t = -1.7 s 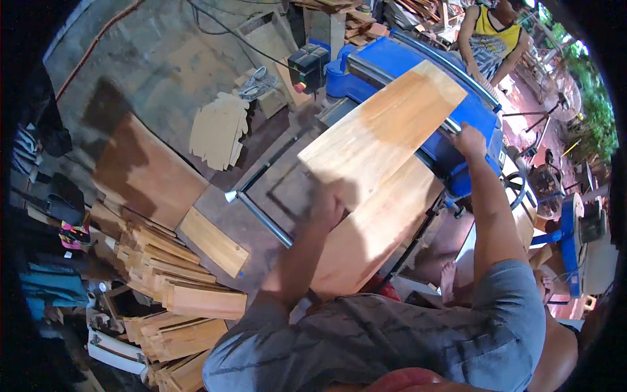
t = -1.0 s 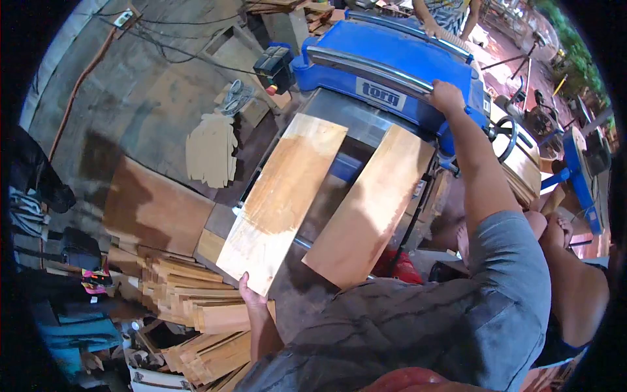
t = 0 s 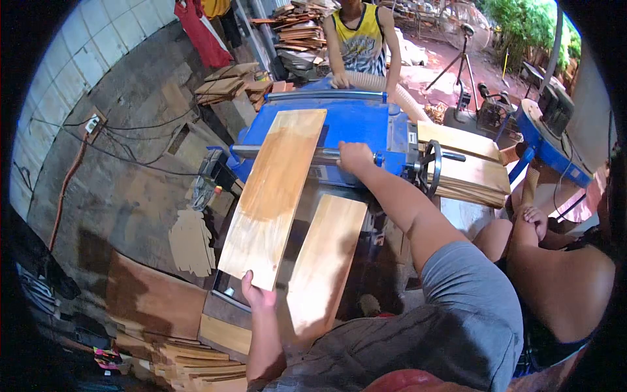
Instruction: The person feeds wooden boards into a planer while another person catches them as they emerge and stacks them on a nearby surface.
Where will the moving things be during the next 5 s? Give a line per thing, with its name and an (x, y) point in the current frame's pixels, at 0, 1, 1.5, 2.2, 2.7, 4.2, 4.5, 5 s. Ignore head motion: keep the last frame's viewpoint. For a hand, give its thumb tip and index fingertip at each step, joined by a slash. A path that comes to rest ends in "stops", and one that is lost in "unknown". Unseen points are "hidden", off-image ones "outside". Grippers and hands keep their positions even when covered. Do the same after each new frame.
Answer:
pale wooden board with a dark orange patch: (274, 191) (373, 105) (398, 99) (403, 102) (406, 102) (407, 117) stops
smooth pinkish wooden board: (321, 263) (321, 263) (321, 263) (321, 263) (321, 263) (288, 273) (253, 270) (243, 248)
left hand: (248, 272)/(251, 258) (330, 138)/(334, 131) (368, 114)/(371, 112) (374, 111)/(375, 110) (379, 109)/(381, 108) (254, 296)/(256, 305) (228, 289)/(230, 290) (227, 290)/(231, 287)
right hand: (339, 163)/(345, 151) (340, 142)/(331, 131) (337, 147)/(334, 139) (338, 150)/(335, 145) (339, 154)/(340, 154) (320, 284)/(323, 262) (261, 288)/(257, 285) (255, 279)/(257, 278)

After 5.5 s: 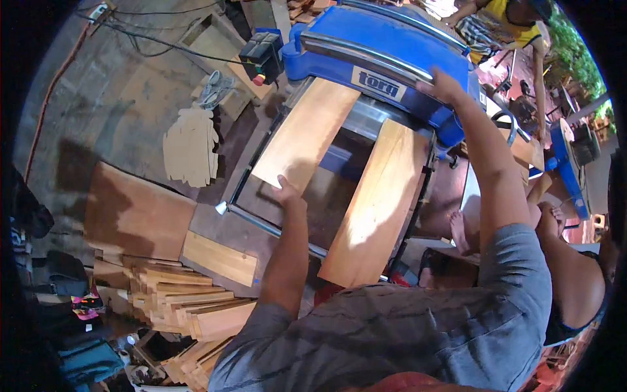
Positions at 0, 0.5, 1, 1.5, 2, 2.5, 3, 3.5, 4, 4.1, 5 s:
smooth pinkish wooden board: (308, 132) (304, 119) (312, 114) (317, 111) (346, 80) stops
yellowish grained wooden board: (377, 203) (377, 203) (377, 203) (377, 203) (381, 196) (320, 190) (285, 190) (285, 189) (293, 167) (295, 165) (300, 150)
left hand: (278, 175)/(277, 178) (289, 163)/(286, 170) (295, 153)/(287, 158) (303, 142)/(297, 146) (350, 226)/(345, 230) (277, 229)/(280, 230) (247, 226)/(247, 230) (246, 218)/(246, 222) (254, 198)/(241, 194) (246, 202)/(227, 196) (270, 209)/(266, 206)

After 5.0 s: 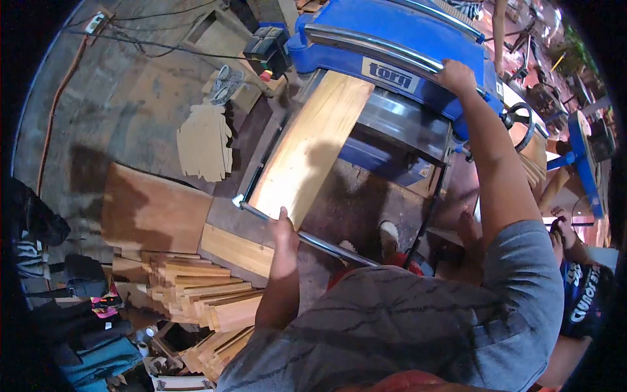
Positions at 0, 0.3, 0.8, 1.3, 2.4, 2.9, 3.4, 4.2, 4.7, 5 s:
yellowish grained wooden board: (312, 145) (314, 141) (318, 134) (322, 126) (328, 113) (342, 97) stops
left hand: (283, 207)/(279, 204) (287, 199)/(283, 197) (294, 187)/(290, 184) (300, 173)/(300, 169) (320, 147)/(320, 145) (320, 156)/(319, 156) (318, 266)/(319, 268) (209, 211)/(204, 210) (236, 188)/(234, 180) (356, 262)/(354, 259)

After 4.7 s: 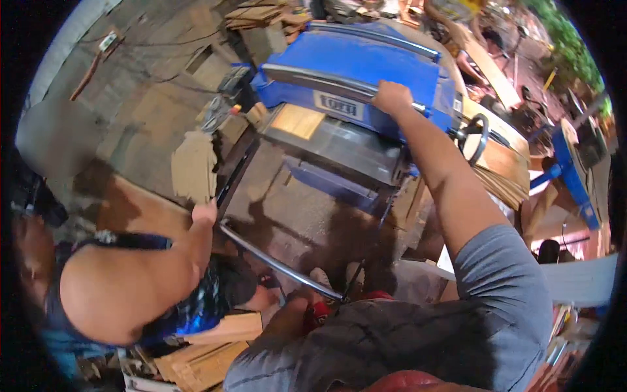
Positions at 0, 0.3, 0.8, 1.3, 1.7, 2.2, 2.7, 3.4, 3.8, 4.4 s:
left hand: (211, 207)/(209, 201) (305, 281)/(304, 279) (294, 291)/(291, 286) (319, 279)/(312, 276) (320, 276)/(311, 277) (298, 256)/(298, 254) (275, 213)/(277, 210) (392, 214)/(386, 196) (394, 207)/(383, 196) (395, 207)/(384, 199)
right hand: (374, 99)/(383, 89) (377, 102)/(384, 89) (373, 112)/(383, 92) (365, 257)/(361, 250) (351, 260)/(357, 257) (339, 251)/(347, 253) (339, 252)/(347, 253) (495, 148)/(496, 129) (473, 143)/(474, 135) (470, 169)/(467, 167)

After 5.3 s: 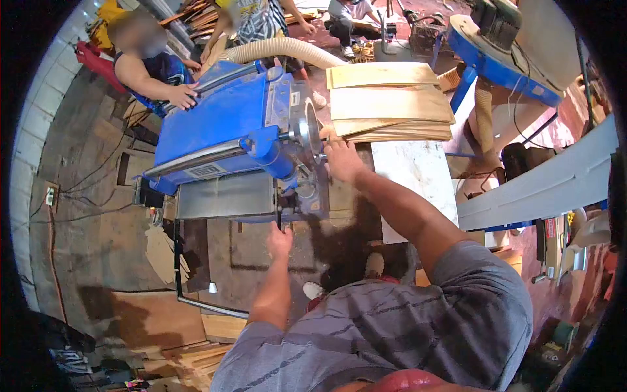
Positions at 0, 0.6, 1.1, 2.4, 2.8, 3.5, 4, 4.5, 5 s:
left hand: (287, 228)/(276, 224) (287, 227)/(274, 224) (287, 229)/(273, 223) (288, 228)/(274, 222) (288, 229)/(273, 222) (287, 228)/(273, 224) (288, 228)/(272, 222) (288, 228)/(272, 222) (341, 226)/(338, 216)
right hand: (329, 164)/(330, 152) (400, 262)/(405, 246) (418, 239)/(423, 228) (418, 202)/(414, 201) (402, 251)/(407, 248) (410, 269)/(414, 261) (406, 261)/(415, 262) (412, 260)/(419, 266) (423, 250)/(423, 260)

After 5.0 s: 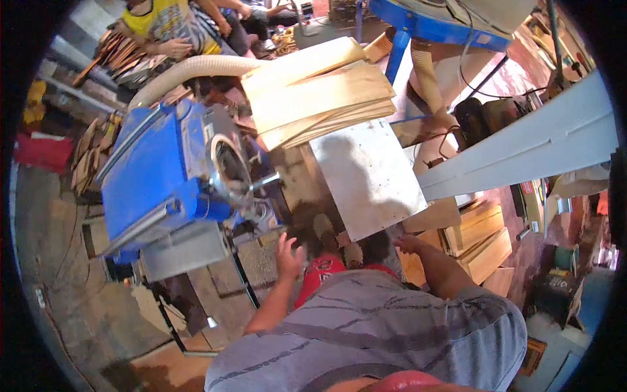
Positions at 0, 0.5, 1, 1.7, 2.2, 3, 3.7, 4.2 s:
stack of thin wooden boards: (325, 101) (325, 101) (321, 109) (329, 130) (348, 162) (366, 205) (364, 206) (363, 213)
left hand: (299, 248)/(293, 238) (273, 151)/(275, 151) (269, 147)/(272, 136) (281, 172)/(282, 170) (291, 206)/(293, 205) (301, 240)/(305, 240) (297, 241)/(304, 238) (306, 227)/(291, 220)
right hand: (393, 239)/(396, 248) (401, 123)/(399, 128) (390, 105)/(388, 102) (408, 119)/(408, 118) unknown

